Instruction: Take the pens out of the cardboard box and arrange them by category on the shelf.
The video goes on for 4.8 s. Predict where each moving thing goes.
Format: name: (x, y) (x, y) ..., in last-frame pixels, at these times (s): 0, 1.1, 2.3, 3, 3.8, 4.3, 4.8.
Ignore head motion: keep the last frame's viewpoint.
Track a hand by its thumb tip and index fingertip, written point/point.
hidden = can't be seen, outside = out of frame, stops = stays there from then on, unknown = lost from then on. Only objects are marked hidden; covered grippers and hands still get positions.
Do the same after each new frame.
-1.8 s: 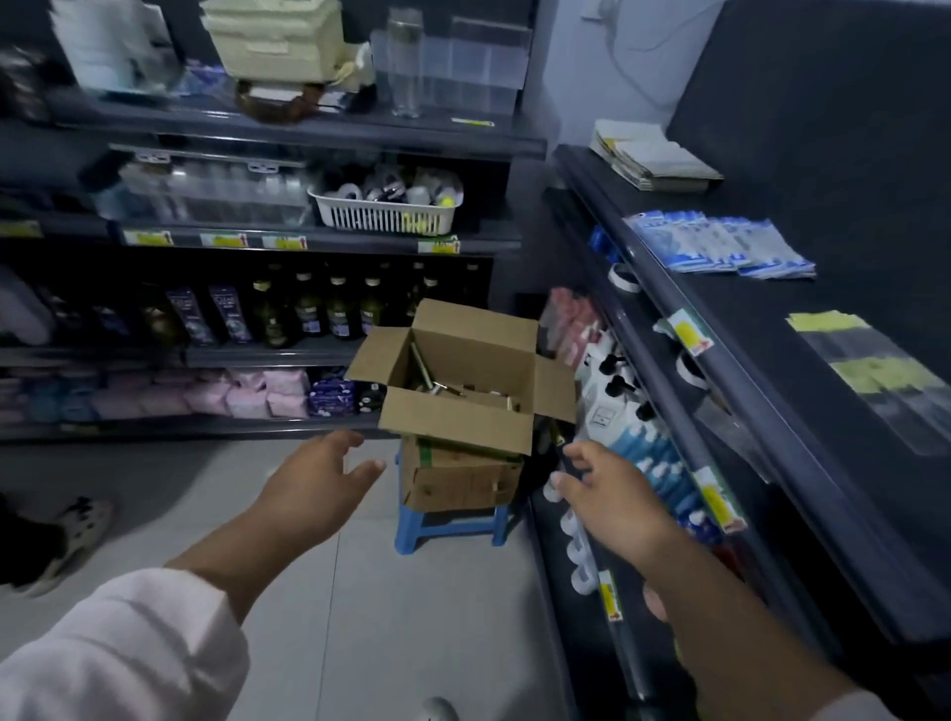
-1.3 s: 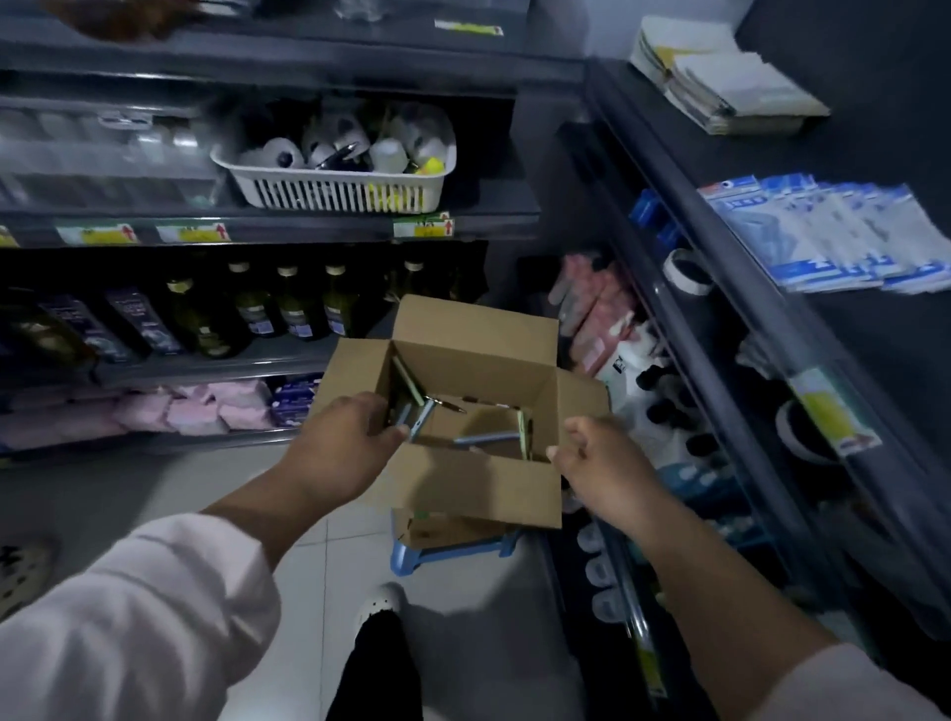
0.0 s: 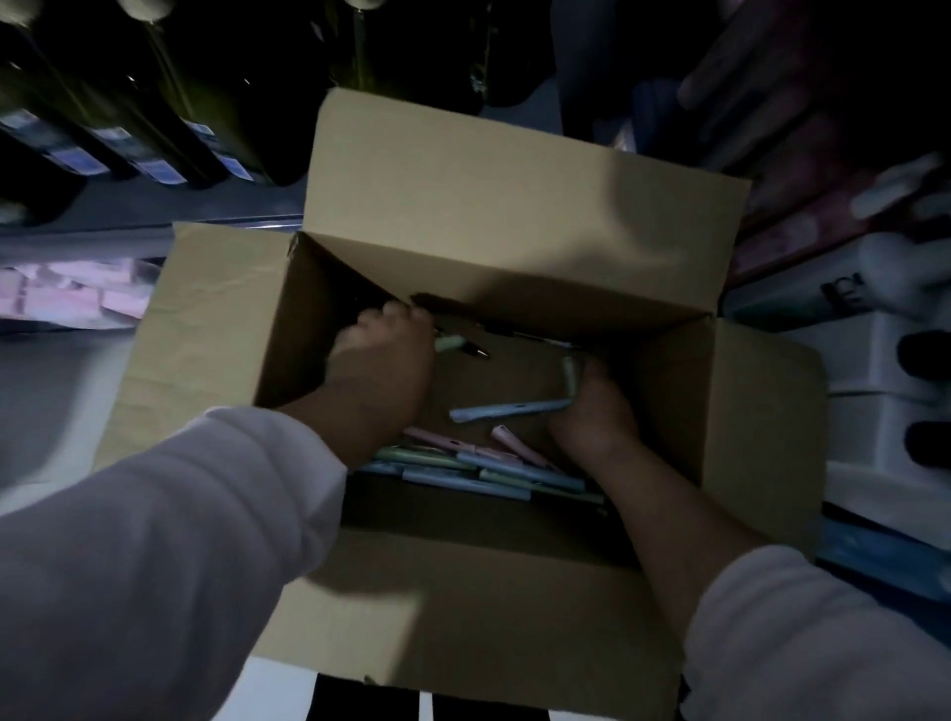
green pen: (571, 378) (536, 396) (606, 411) hidden hidden hidden hidden
green pen: (443, 343) (489, 406) (502, 316) hidden hidden hidden hidden
light blue pen: (511, 409) (481, 390) (489, 279) hidden hidden hidden hidden
left hand: (414, 343)/(412, 317) (458, 437)/(444, 370) (434, 411)/(430, 415) unknown
right hand: (546, 411)/(580, 354) (511, 431)/(520, 396) (526, 401)/(533, 366) unknown

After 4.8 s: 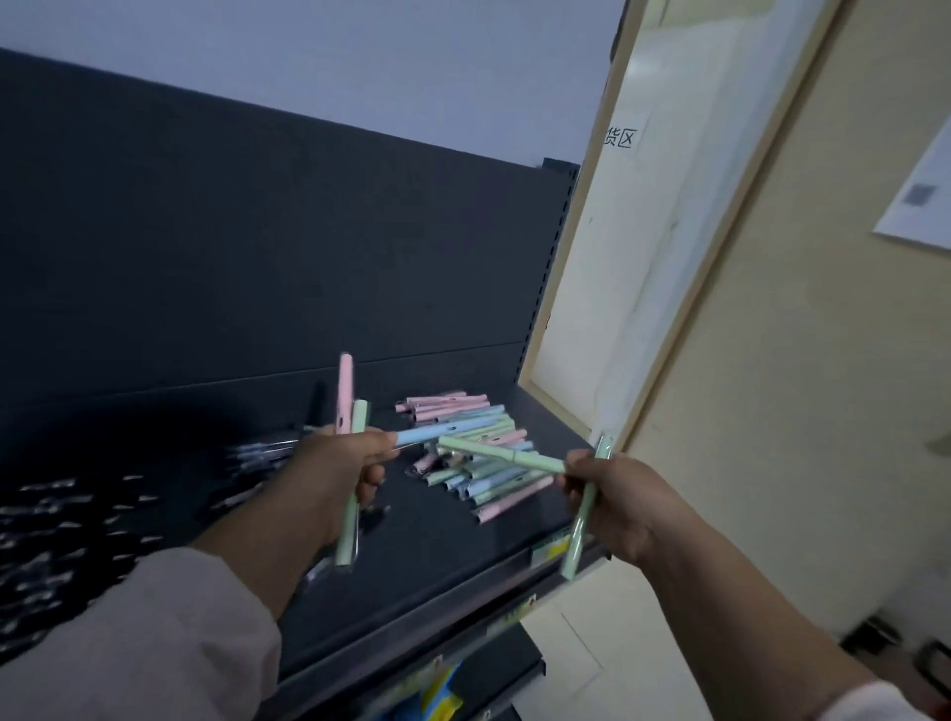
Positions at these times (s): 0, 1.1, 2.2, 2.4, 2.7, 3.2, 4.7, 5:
pink pen: (345, 398) (412, 346) (385, 372) (379, 371) (382, 368) (386, 366) (440, 381) (444, 408)
green pen: (352, 483) (476, 393) (465, 409) (460, 404) (453, 402) (472, 388) hidden hidden
green pen: (587, 505) (542, 395) (536, 399) (520, 392) hidden hidden hidden hidden
green pen: (502, 455) (507, 358) (502, 391) (502, 391) hidden hidden hidden hidden
left hand: (398, 437)/(391, 438) (492, 355)/(487, 358) (466, 374)/(478, 377) (462, 369)/(472, 375) (463, 379)/(467, 379) (442, 371)/(441, 378) (495, 366)/(473, 350) (489, 400)/(483, 402)
right hand: (565, 466)/(564, 462) (519, 371)/(522, 371) (508, 380)/(513, 377) (502, 378)/(491, 376) (475, 362)/(457, 349) (500, 366)/(500, 363) (489, 371)/(489, 365) (500, 365)/(500, 363)

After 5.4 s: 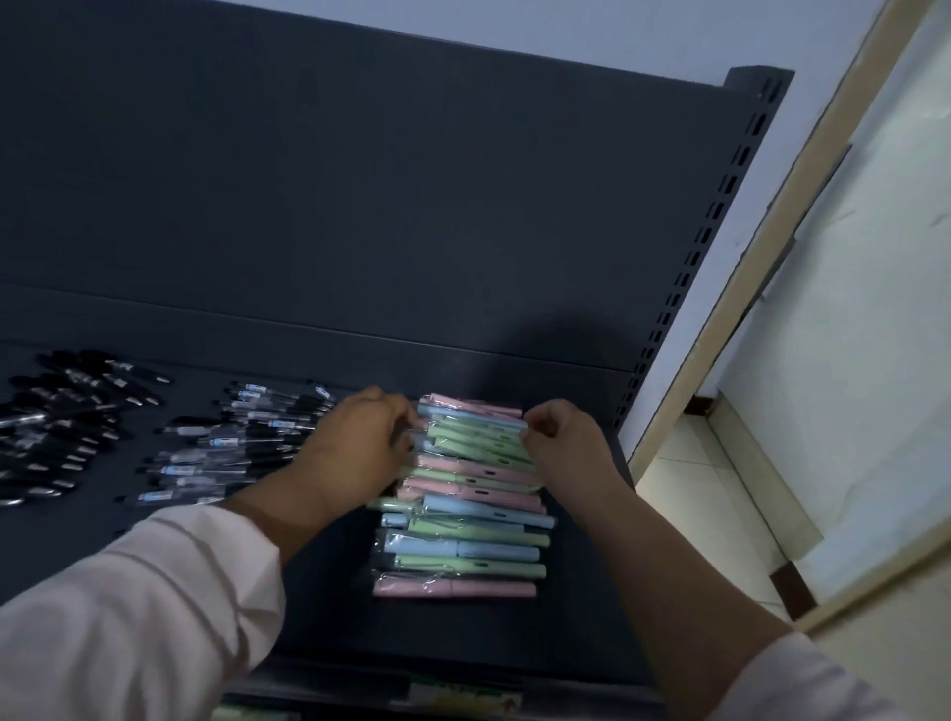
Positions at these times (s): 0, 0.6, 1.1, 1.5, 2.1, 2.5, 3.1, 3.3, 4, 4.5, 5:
left hand: (411, 430)/(415, 418) (353, 464)/(357, 444) outside unknown
right hand: (527, 428)/(521, 415) (449, 439)/(436, 424) (146, 465)/(156, 412) outside unknown

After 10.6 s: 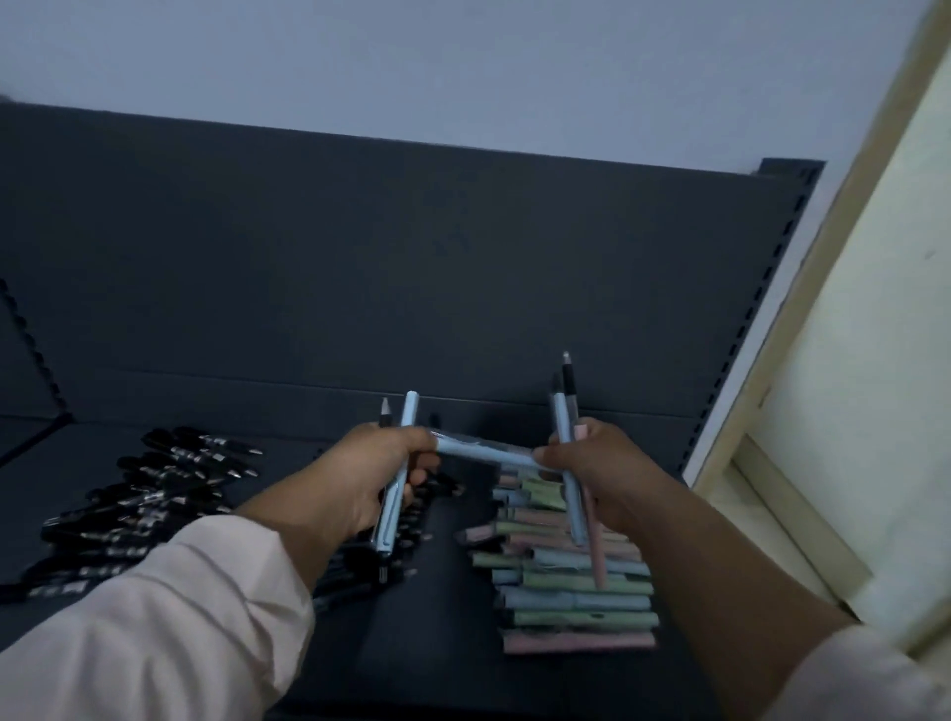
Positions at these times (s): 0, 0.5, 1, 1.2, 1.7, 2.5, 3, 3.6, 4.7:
light blue pen: (487, 452) (578, 508) hidden hidden hidden hidden hidden hidden hidden
light blue pen: (397, 473) (486, 515) (478, 473) (474, 487) (502, 492) (420, 471) (236, 484) (125, 502) (324, 473)
light blue pen: (569, 468) (654, 508) (560, 480) (538, 451) (577, 476) hidden hidden hidden hidden
pink pen: (591, 508) (686, 559) (591, 528) (555, 499) (656, 544) (586, 522) (331, 533) (359, 523) (372, 465)
clear pen with black grip: (571, 401) (639, 438) (563, 420) (564, 404) (654, 450) (537, 424) (301, 406) (252, 469) hidden
black pen with silver trim: (383, 491) (467, 533) (465, 501) (453, 518) (485, 503) (402, 484) (210, 524) (95, 551) (299, 496)
left hand: (435, 441)/(435, 447) (524, 474)/(514, 492) (528, 437)/(515, 453) (541, 462)/(523, 466) (540, 501)/(539, 488) (446, 455)/(450, 459) (299, 456)/(281, 459) (163, 477)/(158, 478) (376, 467)/(369, 464)
right hand: (528, 452)/(550, 445) (620, 487)/(633, 482) (536, 450)/(533, 455) (521, 421)/(526, 422) (621, 448)/(624, 459) (531, 440)/(532, 441) (288, 447)/(276, 443) (323, 441)/(322, 449) (373, 429)/(371, 427)

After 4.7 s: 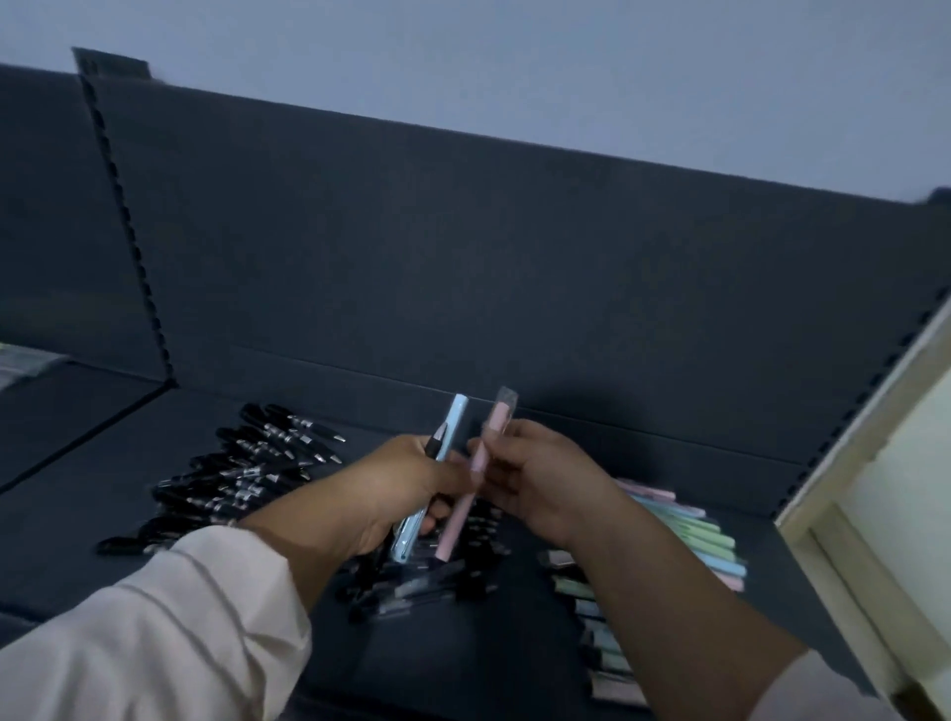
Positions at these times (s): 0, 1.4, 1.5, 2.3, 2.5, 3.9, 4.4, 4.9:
light blue pen: (429, 477) (653, 526) (658, 539) hidden hidden hidden hidden hidden
black pen with silver trim: (404, 498) (564, 512) (567, 507) (545, 549) (501, 560) hidden hidden hidden
left hand: (482, 479)/(474, 475) (598, 444)/(601, 481) (587, 434)/(595, 478) (512, 561)/(523, 549) (473, 559)/(470, 553) unknown
right hand: (477, 438)/(475, 436) (718, 513)/(714, 513) (730, 535)/(726, 536) (556, 552)/(566, 558) (525, 564)/(528, 571) outside outside outside

